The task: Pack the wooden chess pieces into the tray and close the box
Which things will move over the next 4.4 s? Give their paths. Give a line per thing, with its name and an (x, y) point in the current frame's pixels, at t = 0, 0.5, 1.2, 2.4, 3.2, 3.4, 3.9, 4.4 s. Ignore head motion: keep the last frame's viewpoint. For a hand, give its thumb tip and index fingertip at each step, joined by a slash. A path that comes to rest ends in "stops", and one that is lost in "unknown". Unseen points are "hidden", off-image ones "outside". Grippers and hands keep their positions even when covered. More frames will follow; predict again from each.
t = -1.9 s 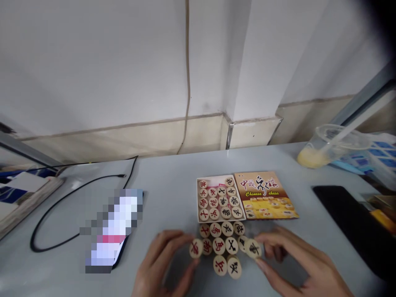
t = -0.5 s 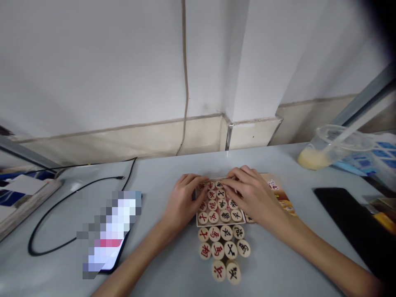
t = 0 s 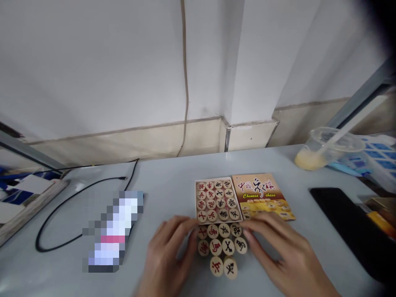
wooden red elephant piece: (204, 247) (201, 258) (211, 205) (212, 215) stops
wooden black horse piece: (241, 245) (244, 254) (223, 205) (223, 214) stops
wooden red advisor piece: (202, 232) (202, 232) (202, 232) (203, 230) (200, 234) (213, 218) (200, 207) (201, 213)
wooden black cannon piece: (236, 229) (236, 229) (236, 229) (235, 229) (242, 237) (228, 218) (233, 206) (233, 210)
left hand: (192, 231)/(201, 223) (197, 264)/(199, 252) (209, 211)/(212, 200) (197, 239)/(205, 237) (198, 241)/(200, 229) (209, 224)/(213, 210) (197, 211)/(202, 202) (200, 215)/(207, 206)
right hand: (252, 235)/(242, 227) (251, 262)/(245, 249) (228, 211)/(220, 200) (245, 236)/(237, 233) (251, 242)/(242, 230) (238, 224)/(229, 210) (238, 212)/(232, 199) (238, 213)/(228, 206)

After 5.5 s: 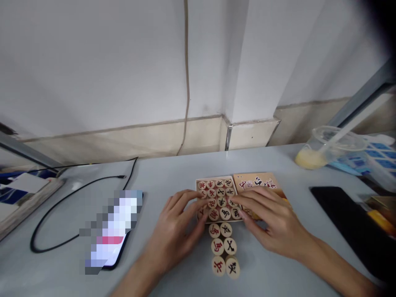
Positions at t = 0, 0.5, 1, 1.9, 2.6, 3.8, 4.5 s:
wooden red soldier piece: (218, 266) (218, 266) (219, 263) (213, 201) stops
wooden black soldier piece: (233, 268) (233, 268) (235, 268) (223, 201) stops
wooden red horse piece: (217, 247) (217, 247) (217, 247) (217, 247) (217, 247) (201, 197) (202, 202)
wooden black advisor piece: (230, 246) (230, 246) (230, 246) (230, 246) (230, 247) (232, 198) (233, 200)
right hand: (243, 214)/(231, 201) (244, 272)/(242, 258) (247, 264)/(238, 255) (230, 201)/(224, 199) (239, 255)/(238, 247) (240, 200)/(234, 192) (234, 230)/(238, 231)

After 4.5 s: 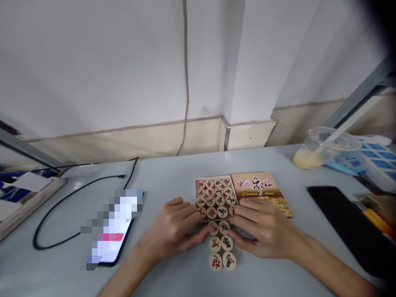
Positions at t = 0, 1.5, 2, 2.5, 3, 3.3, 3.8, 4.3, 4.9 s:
wooden red horse piece: (212, 228) (209, 192) stops
wooden black soldier piece: (224, 227) (219, 190) stops
wooden red cannon piece: (215, 262) (215, 262) (215, 262) (215, 262) (216, 258) (207, 202) (201, 191) stops
wooden black horse piece: (229, 261) (229, 261) (229, 261) (229, 261) (230, 255) (220, 207) (227, 188) stops
left hand: (207, 225)/(200, 227) (201, 192)/(206, 190) (196, 194)/(197, 201) (210, 275)/(207, 258) (216, 266)/(216, 250) (206, 209)/(209, 194) (198, 195)/(202, 185) (198, 193)/(201, 183) (193, 190)/(199, 182)
right hand: (231, 227)/(235, 228) (229, 195)/(225, 189) (230, 205)/(230, 207) unknown

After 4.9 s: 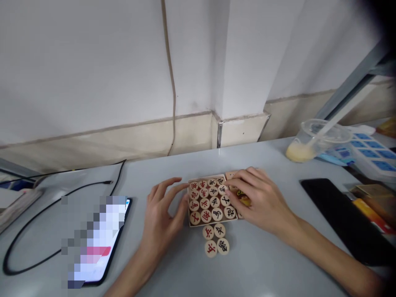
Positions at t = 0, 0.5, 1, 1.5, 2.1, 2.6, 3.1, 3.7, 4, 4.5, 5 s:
wooden red soldier piece: (210, 248) (210, 248) (214, 257) (201, 187) (201, 186) stops
wooden black elephant piece: (223, 246) (223, 246) (227, 252) (212, 183) stops
wooden red soldier piece: (208, 232) (208, 232) (208, 232) (208, 232) (208, 232) (208, 232) (208, 232) (199, 212) (192, 185) stops
wooden black soldier piece: (220, 230) (220, 230) (220, 230) (220, 230) (220, 230) (220, 230) (220, 230) (226, 212) (220, 180) stops
left hand: (185, 195)/(191, 186) (198, 261)/(198, 250) (210, 265)/(212, 254) (198, 192)/(200, 184) (193, 185)/(197, 183) (188, 193)/(192, 195) (202, 249)/(203, 235) (198, 220)/(199, 208) (191, 186)/(191, 180) (191, 188)/(192, 183) (191, 189)/(192, 181)
right hand: (230, 191)/(226, 188) (238, 258)/(239, 250) (233, 256)/(227, 247) (216, 187)/(211, 179) (223, 184)/(215, 179) (224, 188)/(220, 188) (231, 239)/(225, 231) (229, 220)/(222, 208) (222, 181)/(218, 175) (224, 182)/(214, 178) (229, 185)/(222, 178)

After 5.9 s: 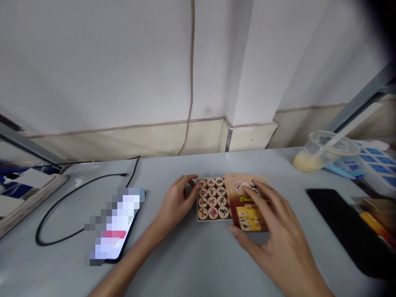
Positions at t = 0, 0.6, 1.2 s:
Chinese chess box lid: (249, 202) (219, 198) (216, 199)
right hand: (236, 222)/(247, 187) (219, 214)/(224, 183) (231, 203)/(227, 182)

